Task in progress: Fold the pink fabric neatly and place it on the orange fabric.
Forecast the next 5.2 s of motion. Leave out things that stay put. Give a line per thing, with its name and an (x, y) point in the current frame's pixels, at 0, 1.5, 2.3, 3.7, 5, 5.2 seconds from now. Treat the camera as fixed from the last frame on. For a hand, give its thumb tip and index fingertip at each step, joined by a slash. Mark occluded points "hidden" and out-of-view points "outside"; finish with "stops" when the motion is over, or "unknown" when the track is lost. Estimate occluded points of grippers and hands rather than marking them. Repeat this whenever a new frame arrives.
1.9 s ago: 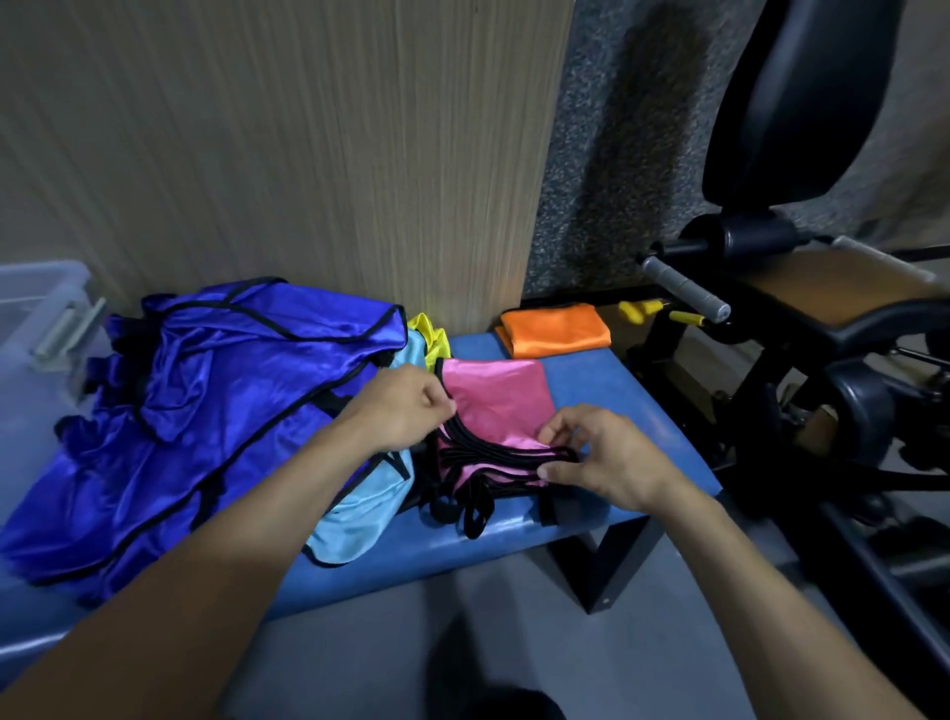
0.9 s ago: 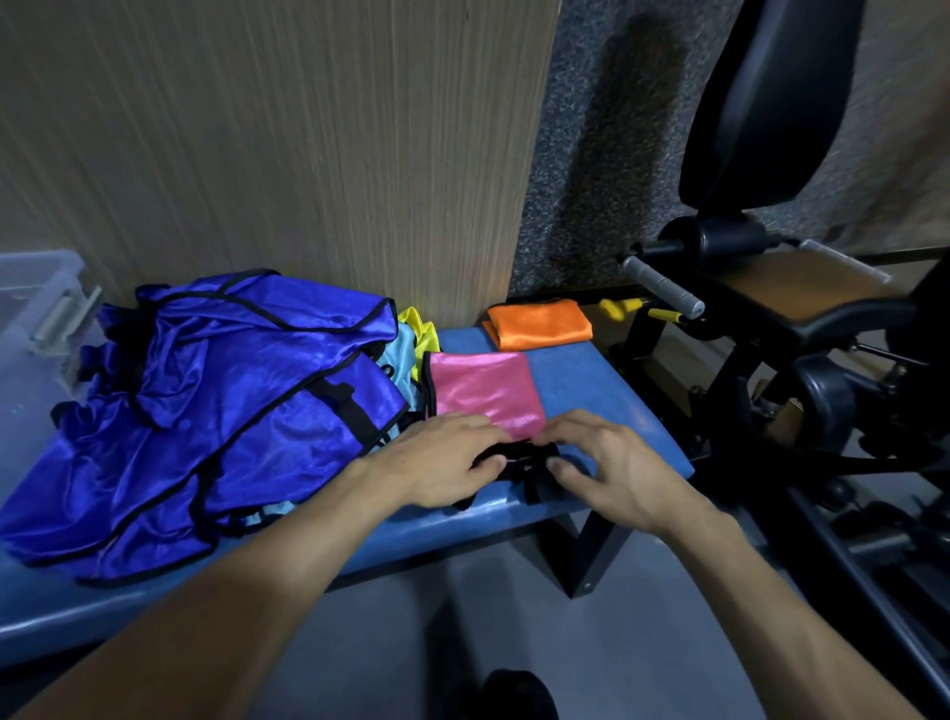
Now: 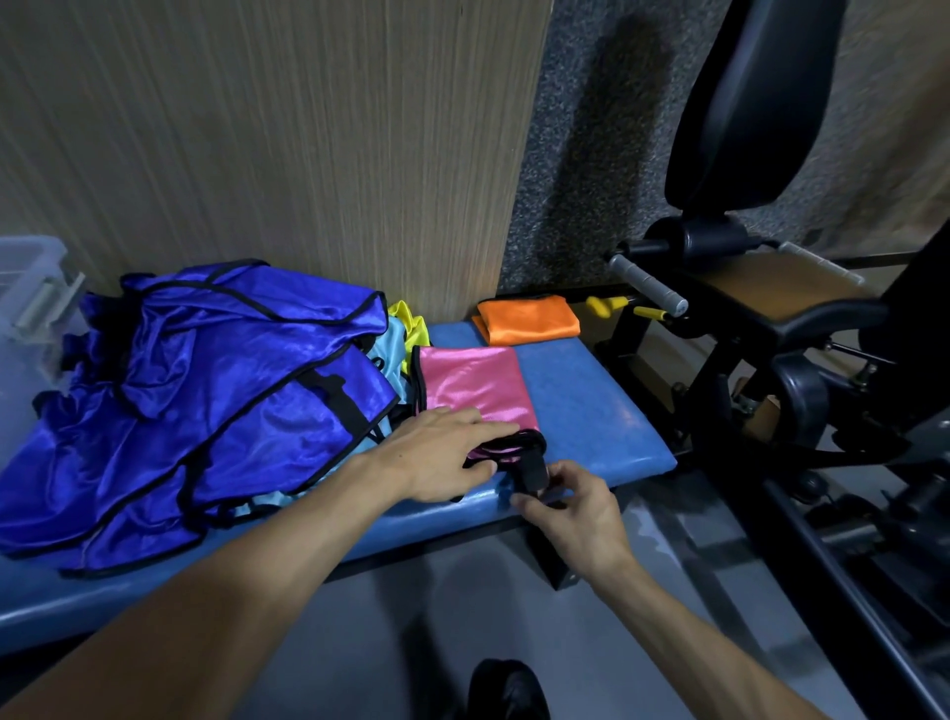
pink satin fabric with black trim: (477, 399) (477, 394) (478, 406) (475, 397) (494, 437) (497, 435)
left hand: (492, 461)/(515, 420) (499, 465)/(514, 449) (450, 416)/(476, 407) (452, 454)/(446, 445) (454, 439)/(419, 465) (451, 413)/(417, 445)
right hand: (516, 499)/(534, 495) (532, 464)/(526, 460) (504, 434)/(520, 401) (457, 486)/(461, 423) (541, 441)/(545, 454) (540, 402)/(550, 432)

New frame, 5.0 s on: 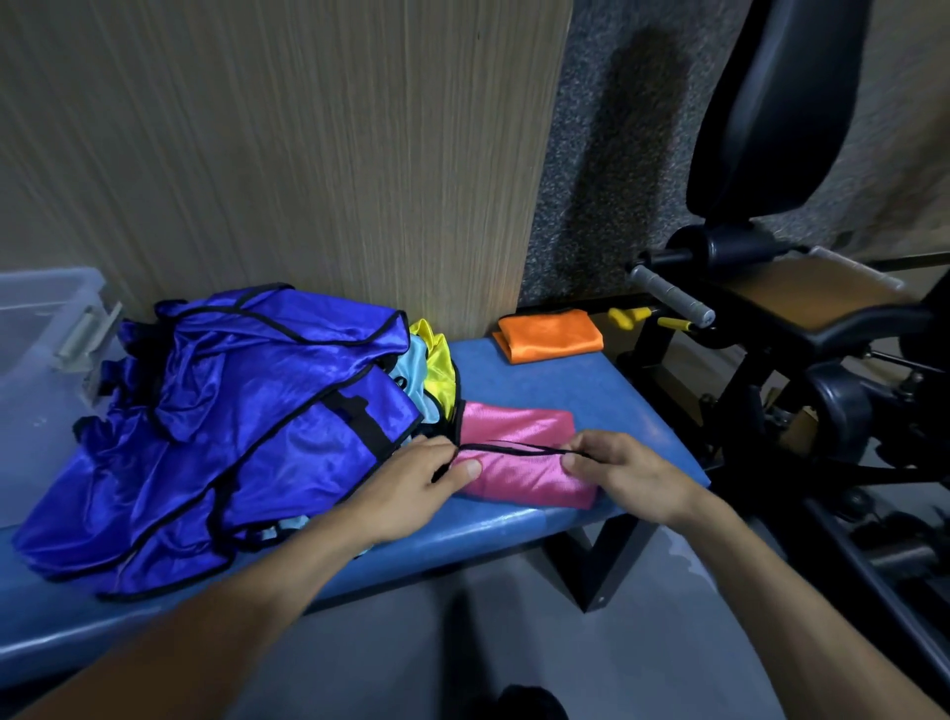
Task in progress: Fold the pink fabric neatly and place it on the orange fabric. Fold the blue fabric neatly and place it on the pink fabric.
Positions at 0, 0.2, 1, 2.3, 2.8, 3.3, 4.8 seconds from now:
pink satin fabric with black trim: (518, 457) (521, 455) (506, 447) (541, 429) (538, 420) (560, 315) (545, 314)
left hand: (477, 460)/(442, 486) (474, 433)/(440, 466) (475, 407)/(442, 444) (505, 417)/(497, 385) (505, 415)/(485, 418) (531, 298)/(520, 309) (338, 391)/(348, 382)
right hand: (567, 462)/(571, 474) (564, 421)/(575, 452) (554, 410)/(562, 415) (559, 391)/(585, 413) (550, 371)/(566, 381) (596, 284)/(602, 296) (418, 372)/(423, 371)

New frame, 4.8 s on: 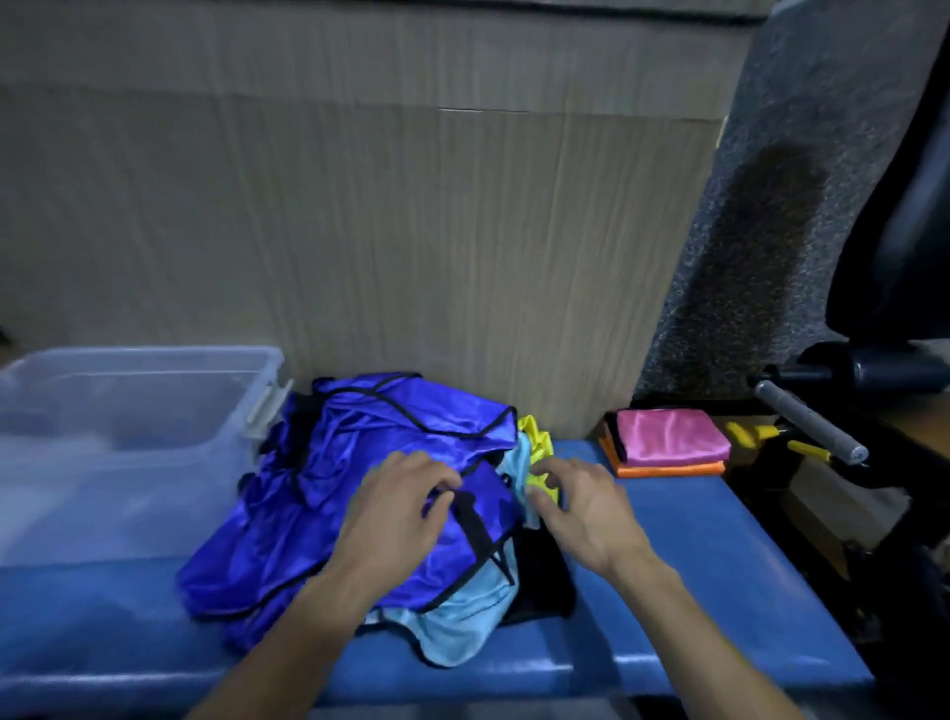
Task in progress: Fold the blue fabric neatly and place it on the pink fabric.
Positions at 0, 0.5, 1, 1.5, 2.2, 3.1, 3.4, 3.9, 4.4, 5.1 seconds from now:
royal blue satin fabric with black trim: (364, 468) (377, 503) (400, 469) (450, 510) (497, 526) (475, 522) (450, 526) (476, 527) (436, 538) (468, 601)
left hand: (452, 492)/(461, 484) (349, 483)/(353, 485) (401, 527)/(402, 516) (359, 545)/(362, 532) (415, 593)/(419, 490) (392, 363)/(383, 334) (424, 684)/(433, 596) (340, 492)/(360, 495) (298, 454)/(330, 468) (436, 468)/(443, 475)
right hand: (530, 485)/(530, 478) (444, 513)/(463, 453) (500, 468)/(471, 446) (614, 489)/(639, 436) (599, 473)/(586, 444) (633, 498)/(621, 495) (524, 563)/(520, 476) (615, 461)/(616, 483) (505, 599)/(510, 569) (401, 562)/(442, 543)

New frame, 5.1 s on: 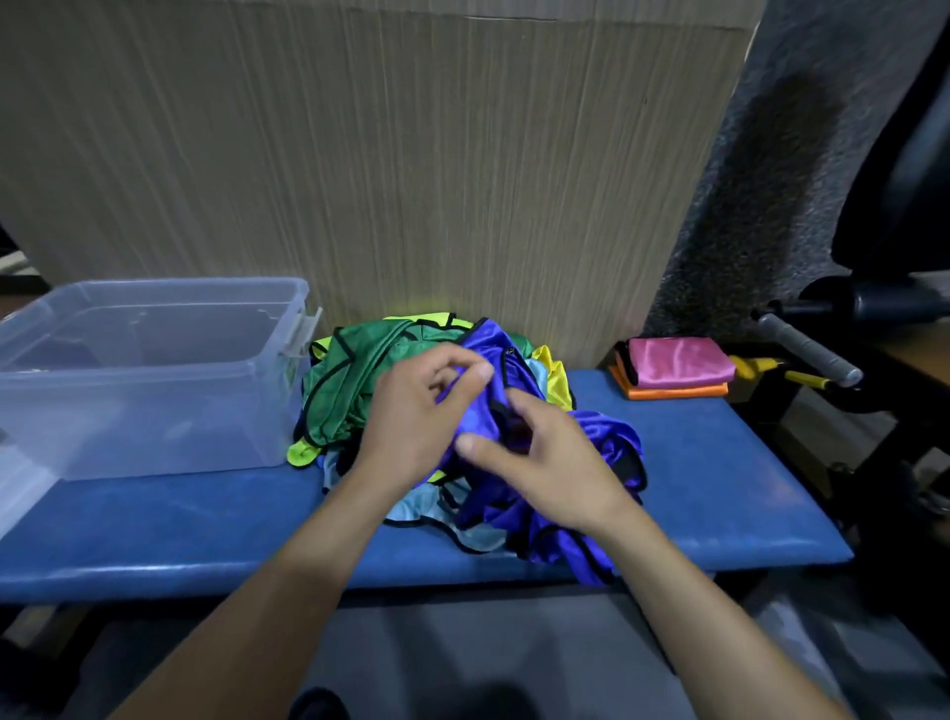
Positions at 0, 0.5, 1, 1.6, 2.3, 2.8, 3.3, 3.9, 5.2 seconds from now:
royal blue satin fabric with black trim: (512, 482) (562, 426) (505, 416) (524, 509) (502, 519) (551, 498) (558, 396) (426, 364) (359, 125)
left hand: (483, 367)/(489, 372) (539, 517)/(509, 487) (329, 160)/(349, 201) (480, 365)/(490, 384) (441, 323)/(462, 298) (439, 223)/(437, 185) (527, 170)/(434, 132) outside/(355, 100) outside
right hand: (457, 444)/(487, 435) (624, 327)/(606, 339) (694, 321)/(660, 334) (620, 345)/(592, 384) (481, 394)/(476, 351) (524, 204)/(567, 270) outside/(545, 22) (648, 102)/(614, 151) (720, 40)/outside

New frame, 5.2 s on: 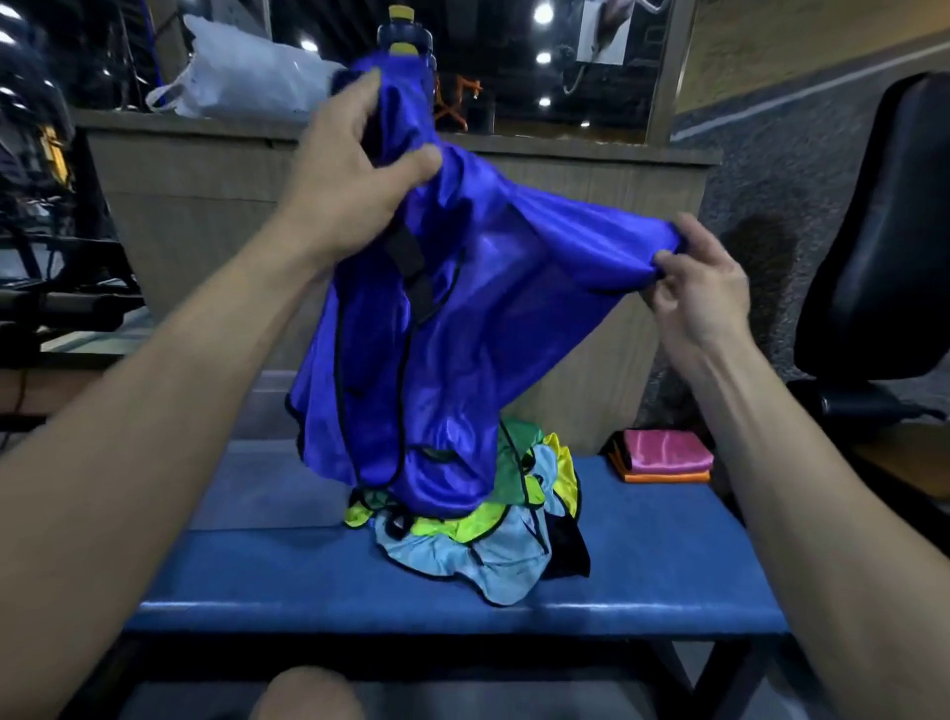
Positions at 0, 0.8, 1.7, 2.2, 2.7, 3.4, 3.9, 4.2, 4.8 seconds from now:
royal blue satin fabric with black trim: (445, 304) (478, 474) (493, 529) (491, 565) (484, 568) (502, 542) (521, 550) (499, 533) (518, 523)
left hand: (433, 148)/(416, 142) (426, 546)/(441, 550) (462, 587)/(458, 564) (473, 465)/(459, 483) (488, 395)/(504, 383) (533, 391)/(517, 410) (536, 341)/(529, 357) (535, 321)/(522, 332) (467, 365)/(459, 382)
right hand: (651, 267)/(667, 223) (672, 437)/(662, 394) (679, 487)/(649, 475) (610, 541)/(639, 552) (595, 534)/(597, 532) (577, 369)/(560, 364) (562, 327)/(547, 321) (528, 347)/(542, 387) (541, 303)/(545, 334)

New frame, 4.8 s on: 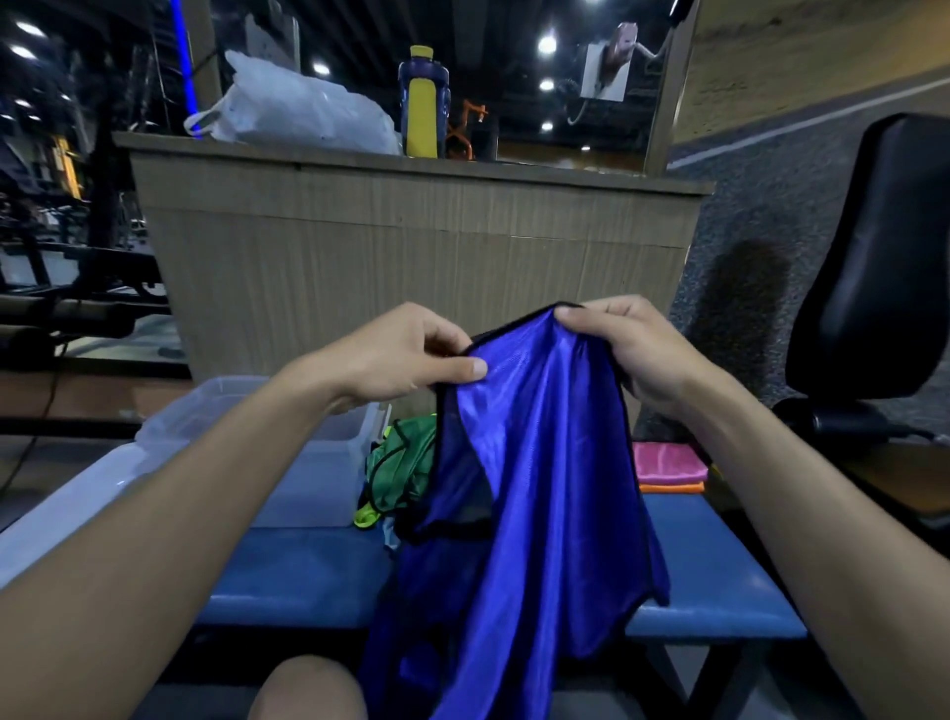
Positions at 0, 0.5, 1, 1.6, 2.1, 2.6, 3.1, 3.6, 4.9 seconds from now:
royal blue satin fabric with black trim: (527, 512) (507, 499) (430, 486) (463, 513) (467, 521) (485, 500) (510, 525) (518, 572) (530, 526)
left hand: (483, 369)/(475, 385) (438, 284)/(433, 306) (395, 282)/(389, 308) (352, 320)/(360, 314) (345, 359)/(359, 361) (325, 313)/(349, 323) (369, 358)/(378, 373) (489, 434)/(497, 443) (506, 467)/(498, 445)
right hand: (550, 316)/(553, 343) (543, 375)/(573, 410) (585, 449)/(588, 457) (624, 443)/(626, 435) (645, 422)/(642, 414) (687, 393)/(672, 396) (683, 403)/(668, 419) (536, 426)/(546, 445) (554, 377)/(529, 386)

